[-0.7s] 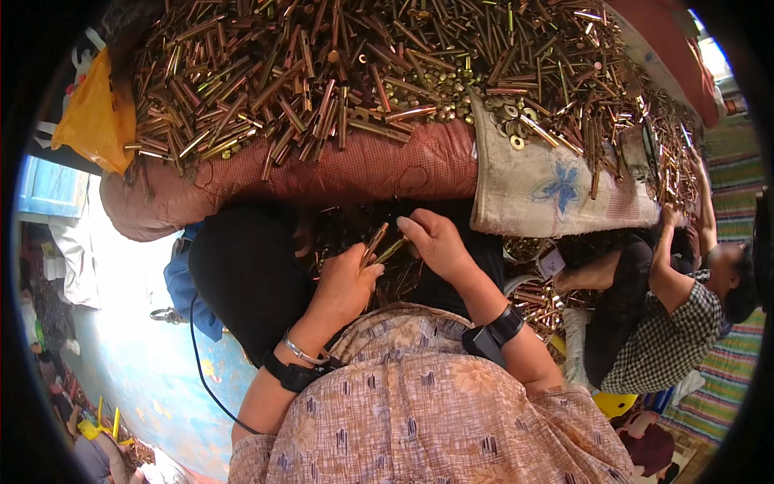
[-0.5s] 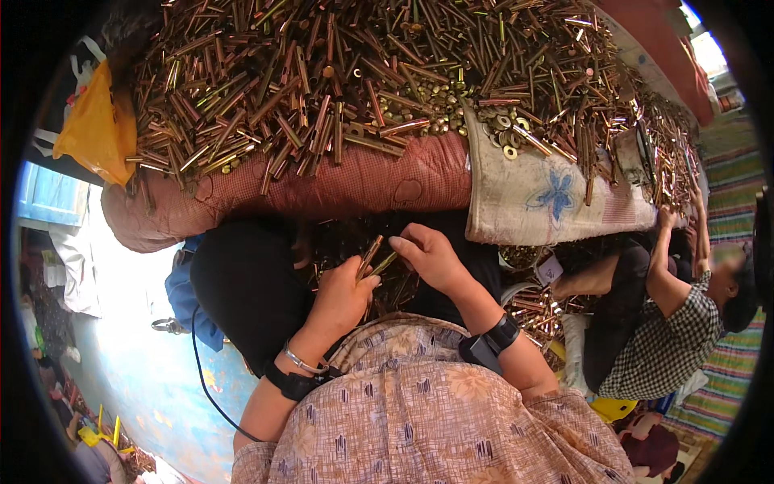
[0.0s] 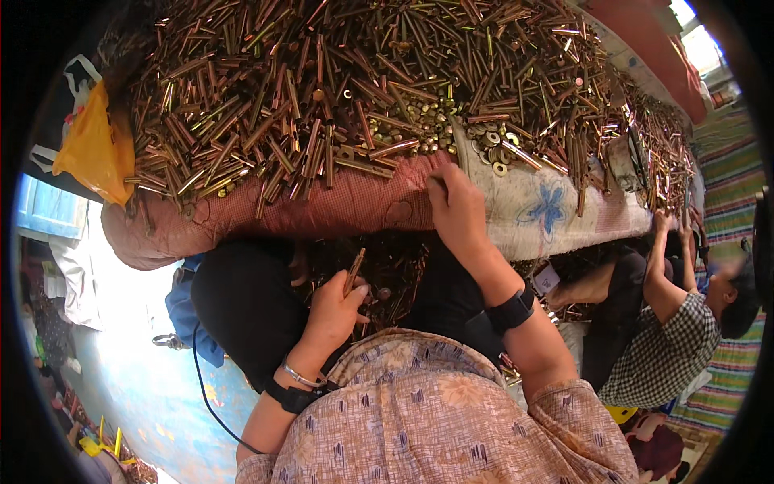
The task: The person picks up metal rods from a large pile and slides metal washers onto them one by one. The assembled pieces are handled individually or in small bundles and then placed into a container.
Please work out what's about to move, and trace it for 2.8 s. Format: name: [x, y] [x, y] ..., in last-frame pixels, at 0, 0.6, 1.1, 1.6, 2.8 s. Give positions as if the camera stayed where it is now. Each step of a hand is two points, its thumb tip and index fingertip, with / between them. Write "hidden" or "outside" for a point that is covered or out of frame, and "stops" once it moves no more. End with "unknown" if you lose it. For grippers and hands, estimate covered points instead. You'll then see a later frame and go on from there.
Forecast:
copper-colored metal rod: [354, 270] [359, 268] [370, 268] [377, 272] [381, 274]
left hand: [364, 285]/[362, 284] [364, 282]/[370, 293] [372, 284]/[380, 288] stops
right hand: [432, 182]/[437, 174] [431, 159]/[440, 151] [398, 249]/[395, 235] [397, 258]/[389, 245] [402, 259]/[398, 251]

